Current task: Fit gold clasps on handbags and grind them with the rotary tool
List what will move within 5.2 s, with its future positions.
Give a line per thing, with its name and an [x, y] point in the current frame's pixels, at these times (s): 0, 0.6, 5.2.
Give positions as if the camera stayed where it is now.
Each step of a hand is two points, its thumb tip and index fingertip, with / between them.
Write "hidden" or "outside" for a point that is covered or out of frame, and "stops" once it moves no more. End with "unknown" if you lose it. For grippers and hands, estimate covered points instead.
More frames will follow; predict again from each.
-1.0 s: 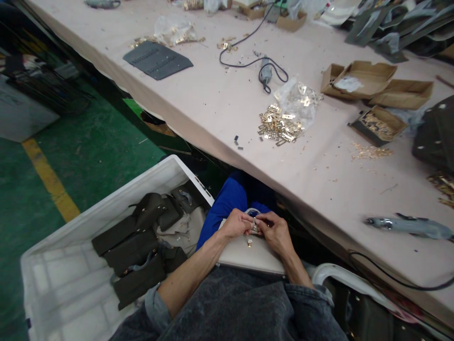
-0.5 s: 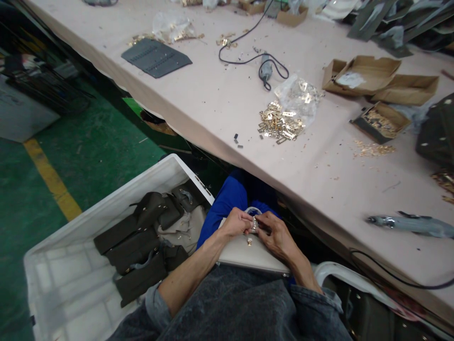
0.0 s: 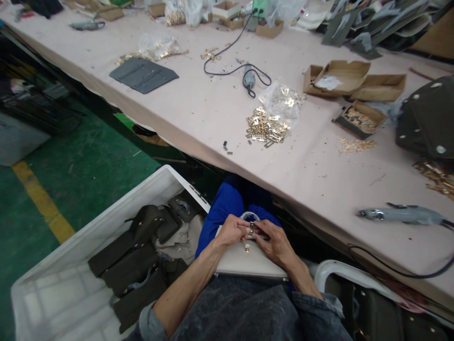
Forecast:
gray corded rotary tool: [401, 215] [401, 215] [440, 181]
right hand: [255, 235]/[251, 225] [256, 236]/[248, 227] outside/[444, 168]

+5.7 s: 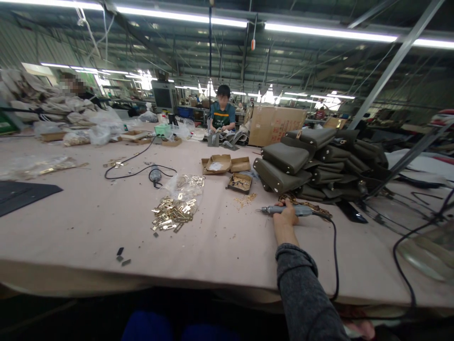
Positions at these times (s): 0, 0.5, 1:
gray corded rotary tool: [287, 210] [296, 247] outside
right hand: [293, 198]/[288, 199] [292, 237]/[298, 244] outside

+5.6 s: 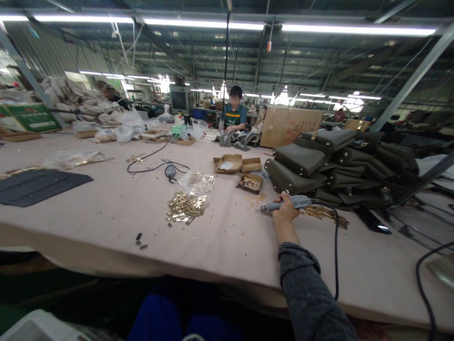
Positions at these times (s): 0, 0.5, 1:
gray corded rotary tool: [287, 204] [287, 205] [303, 221]
right hand: [283, 191]/[287, 197] [283, 191]/[287, 198] [293, 208]/[300, 211]

